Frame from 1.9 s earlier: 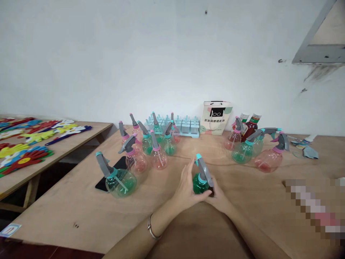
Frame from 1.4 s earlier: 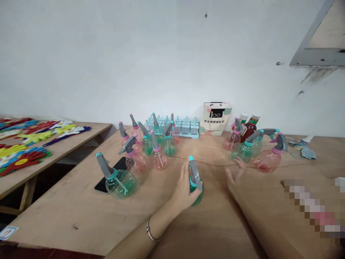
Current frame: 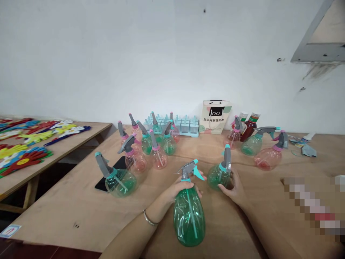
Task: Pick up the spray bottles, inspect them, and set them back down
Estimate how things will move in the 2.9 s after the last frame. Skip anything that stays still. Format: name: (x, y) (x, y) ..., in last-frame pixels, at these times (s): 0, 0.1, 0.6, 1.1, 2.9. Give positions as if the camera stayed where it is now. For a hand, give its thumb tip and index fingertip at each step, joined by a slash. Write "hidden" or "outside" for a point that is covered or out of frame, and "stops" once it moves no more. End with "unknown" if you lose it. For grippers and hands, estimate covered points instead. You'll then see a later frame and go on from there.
dark green spray bottle: (189, 212) (191, 212) (194, 204) (194, 208) (150, 176)
left hand: (194, 185)/(200, 176) (193, 184)/(200, 174) (190, 177)/(193, 170) (192, 180)/(195, 173) (166, 177)/(136, 169)

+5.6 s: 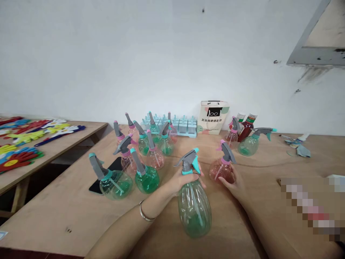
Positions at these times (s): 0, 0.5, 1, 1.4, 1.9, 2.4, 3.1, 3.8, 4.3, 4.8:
pale green spray bottle: (194, 204) (193, 202) (193, 199) (192, 200) (187, 173) (186, 172) (187, 137) stops
large pink spray bottle: (222, 169) (222, 168) (222, 169) (223, 168) (222, 169) (221, 169) (220, 171) (206, 179) (187, 187) (182, 210)
left hand: (200, 176)/(200, 170) (200, 174)/(203, 168) (201, 173)/(204, 164) (204, 176)/(203, 166) (195, 167)/(191, 153) (191, 179)/(179, 157) (191, 145)/(180, 137) (213, 180)/(196, 151) (193, 179)/(188, 162) (188, 183)/(196, 180)
right hand: (219, 176)/(225, 162) (219, 176)/(224, 162) (219, 176)/(224, 162) (219, 176)/(224, 162) (219, 176)/(224, 163) (218, 176)/(224, 163) (216, 178)/(221, 164) (201, 190)/(206, 169) (216, 161)/(226, 151) (220, 141)/(238, 140)

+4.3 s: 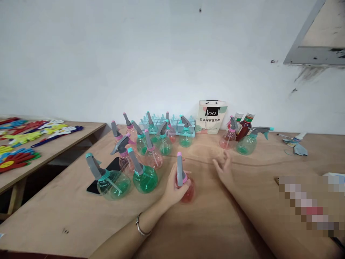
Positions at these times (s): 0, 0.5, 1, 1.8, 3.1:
large pink spray bottle: (184, 187) (180, 210) (185, 209) (182, 220) (184, 162)
pale pink spray bottle: (228, 137) (229, 136) (224, 147) (217, 164) (216, 166)
left hand: (190, 179)/(186, 162) (186, 183)/(194, 180) (184, 176)/(188, 176) (181, 182)/(195, 187) (190, 150)/(182, 143)
right hand: (214, 161)/(224, 151) (219, 140)/(236, 139) (217, 152)/(230, 146) (212, 173)/(222, 160) (211, 174)/(220, 160)

